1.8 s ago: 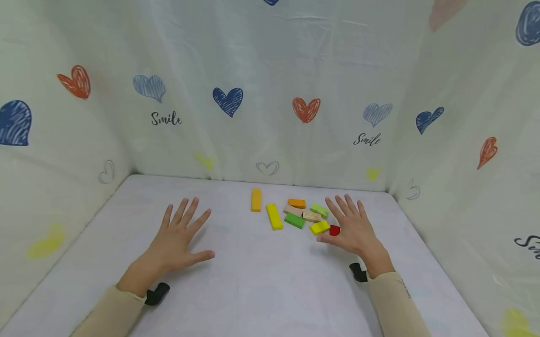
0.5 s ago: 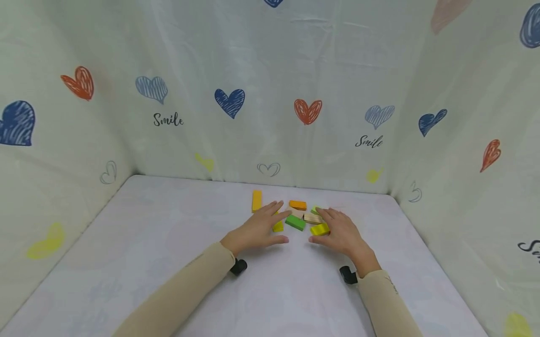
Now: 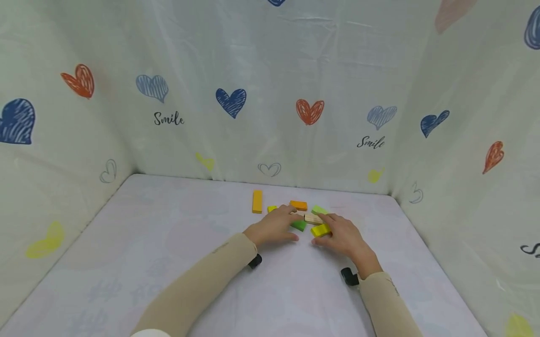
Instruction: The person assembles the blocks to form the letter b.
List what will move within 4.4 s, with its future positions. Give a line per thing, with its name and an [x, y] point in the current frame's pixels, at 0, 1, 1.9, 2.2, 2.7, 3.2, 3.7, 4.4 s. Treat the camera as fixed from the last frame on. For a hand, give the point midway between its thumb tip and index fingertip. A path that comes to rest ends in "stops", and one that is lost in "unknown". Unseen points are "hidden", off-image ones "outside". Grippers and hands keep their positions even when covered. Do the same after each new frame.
green block: [299, 225] [300, 225] [299, 235] [299, 237] [296, 243] [289, 251] [277, 254] [261, 251]
short yellow block: [321, 230] [320, 232] [316, 235] [316, 236] [315, 239] [311, 242] [304, 247] [296, 251]
left hand: [299, 231] [298, 234] [297, 236] [296, 238] [293, 246] [286, 253] [274, 256] [258, 254]
right hand: [315, 230] [318, 236] [315, 238] [314, 240] [313, 244] [308, 246] [301, 251] [293, 256]

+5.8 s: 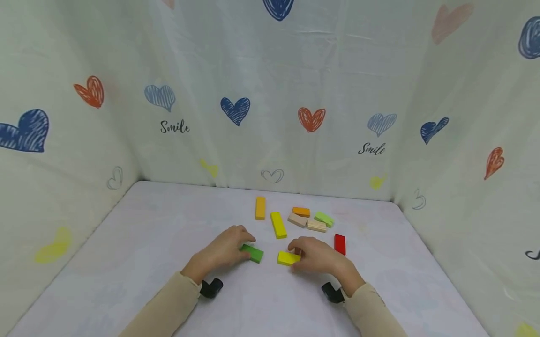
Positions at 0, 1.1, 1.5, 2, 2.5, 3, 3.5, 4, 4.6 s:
green block: [252, 253] [253, 252] [254, 252] [257, 249] [259, 247] [258, 246] [262, 245] stops
short yellow block: [289, 258] [283, 264] [279, 265] [272, 265] [271, 266] [270, 266] [268, 266] stops
left hand: [249, 252] [246, 253] [247, 252] [251, 247] [253, 246] [254, 247] [258, 245] stops
right hand: [287, 264] [282, 268] [276, 269] [269, 270] [269, 270] [268, 270] [266, 274] stops

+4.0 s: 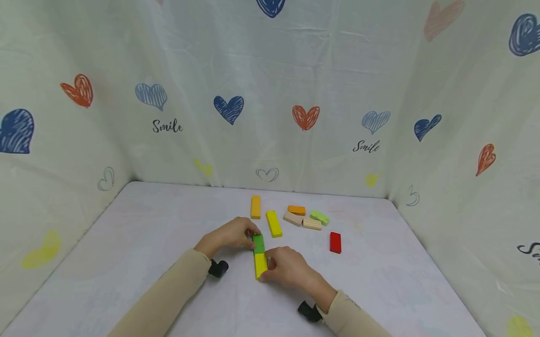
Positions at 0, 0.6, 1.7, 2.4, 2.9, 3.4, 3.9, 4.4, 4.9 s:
left hand: [254, 244] [255, 244] [251, 243] [248, 250] [253, 255] [258, 261] stops
right hand: [259, 276] [259, 273] [254, 274] [264, 258] [263, 236] [259, 219] [257, 207] [252, 208] [252, 213]

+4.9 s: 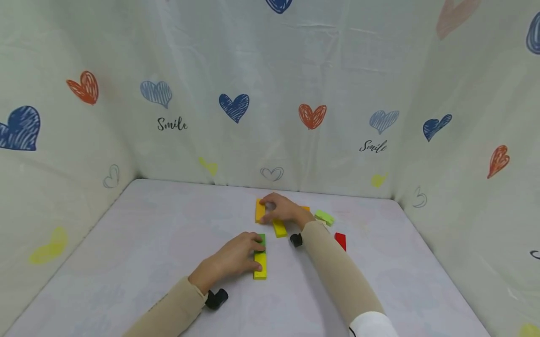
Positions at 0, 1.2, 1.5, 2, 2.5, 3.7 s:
long light-orange block: [261, 211] [261, 220] [261, 222] stops
right hand: [257, 213] [257, 223] [257, 224] stops

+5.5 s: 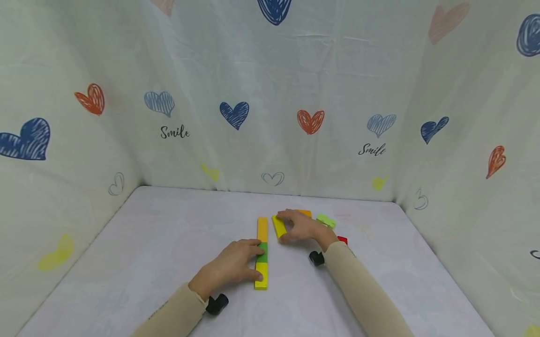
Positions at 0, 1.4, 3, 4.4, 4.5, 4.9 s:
long yellow block: [279, 227] [279, 225] [269, 206] [262, 206] stops
right hand: [275, 230] [275, 226] [268, 209] [261, 210] stops

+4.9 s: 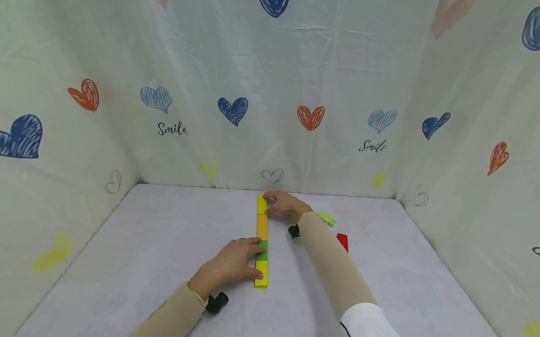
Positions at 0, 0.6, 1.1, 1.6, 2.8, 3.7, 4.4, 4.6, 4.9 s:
right hand: [261, 207] [262, 208] [262, 208] [262, 209] [262, 209] [271, 209] [279, 212] [284, 214] [291, 218]

